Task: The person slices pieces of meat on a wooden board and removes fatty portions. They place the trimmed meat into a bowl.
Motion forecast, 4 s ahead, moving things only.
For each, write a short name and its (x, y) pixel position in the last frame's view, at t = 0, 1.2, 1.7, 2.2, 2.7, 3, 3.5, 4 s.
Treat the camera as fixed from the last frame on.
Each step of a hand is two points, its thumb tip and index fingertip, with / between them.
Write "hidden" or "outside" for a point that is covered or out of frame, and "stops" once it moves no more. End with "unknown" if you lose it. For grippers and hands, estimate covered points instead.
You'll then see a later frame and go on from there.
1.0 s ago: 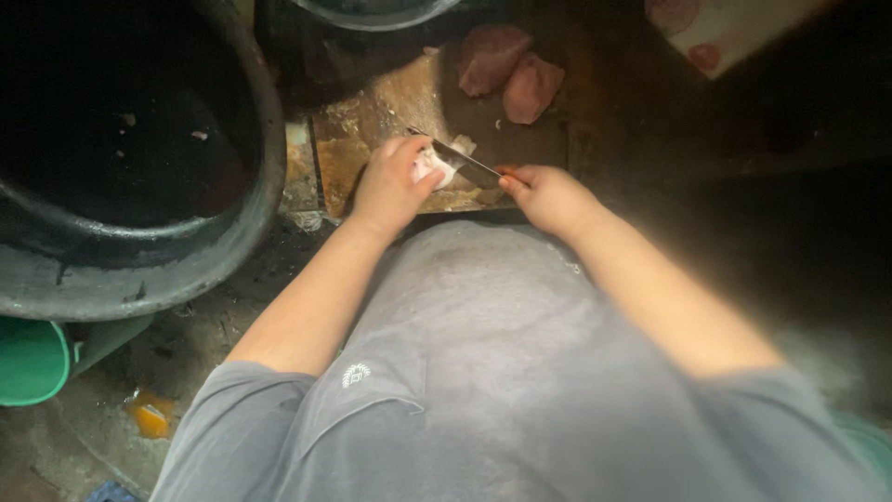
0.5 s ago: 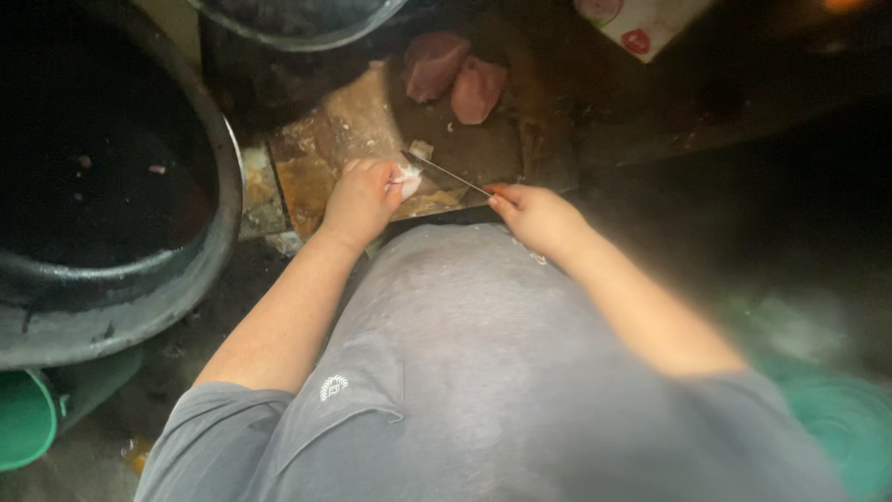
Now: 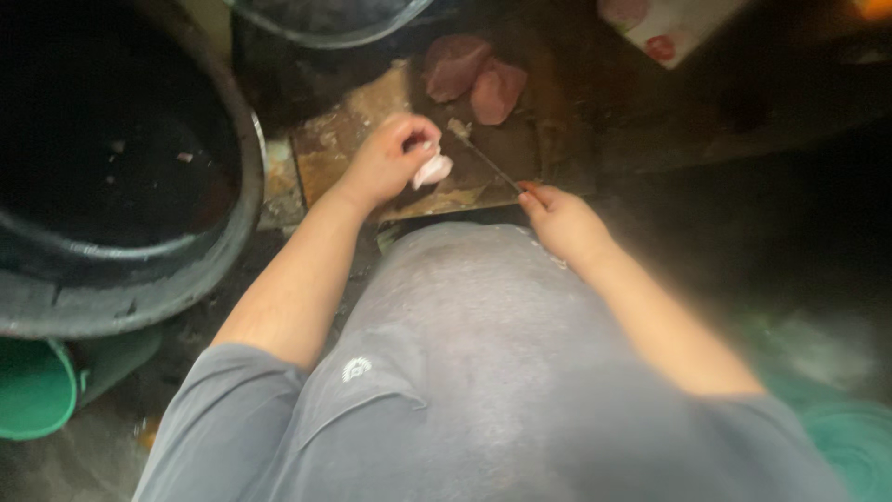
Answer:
kitchen knife with orange handle: (498, 169) (448, 158) (466, 166) (483, 167) (479, 158) (455, 158) (400, 130) (405, 127)
white fatty piece of meat: (432, 170) (424, 155) (432, 152) (423, 146) stops
small pale meat slice: hidden hidden hidden (455, 140) (443, 123) stops
left hand: (428, 150)/(429, 138) (428, 160)/(422, 158) (419, 161)/(430, 154) (412, 152)/(426, 143) (422, 155)/(412, 150) stops
right hand: (523, 197)/(523, 186) (472, 178)/(472, 166) (491, 186)/(494, 178) (509, 188)/(510, 175) (505, 186)/(504, 176) (484, 184)/(484, 175) (429, 152)/(428, 141) (444, 157)/(444, 150)

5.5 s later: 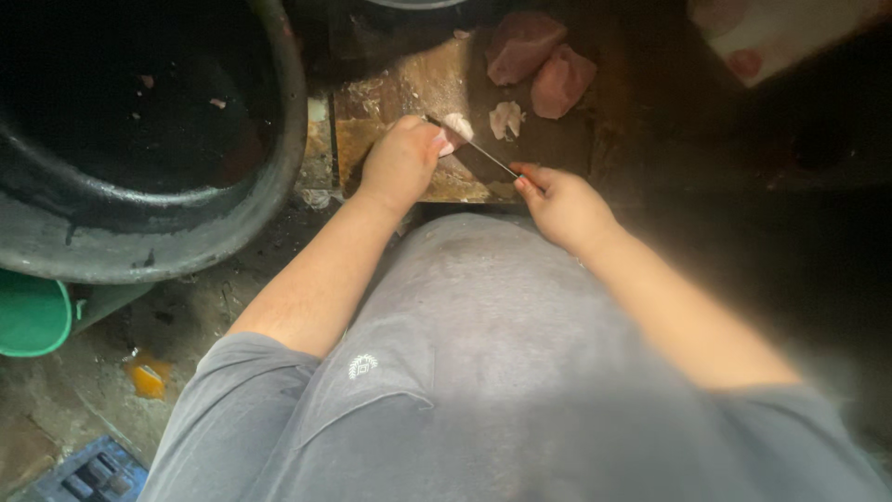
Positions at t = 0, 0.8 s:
kitchen knife with orange handle: (486, 155) (465, 145)
right hand: (516, 186)/(514, 170) (498, 174)/(497, 164)

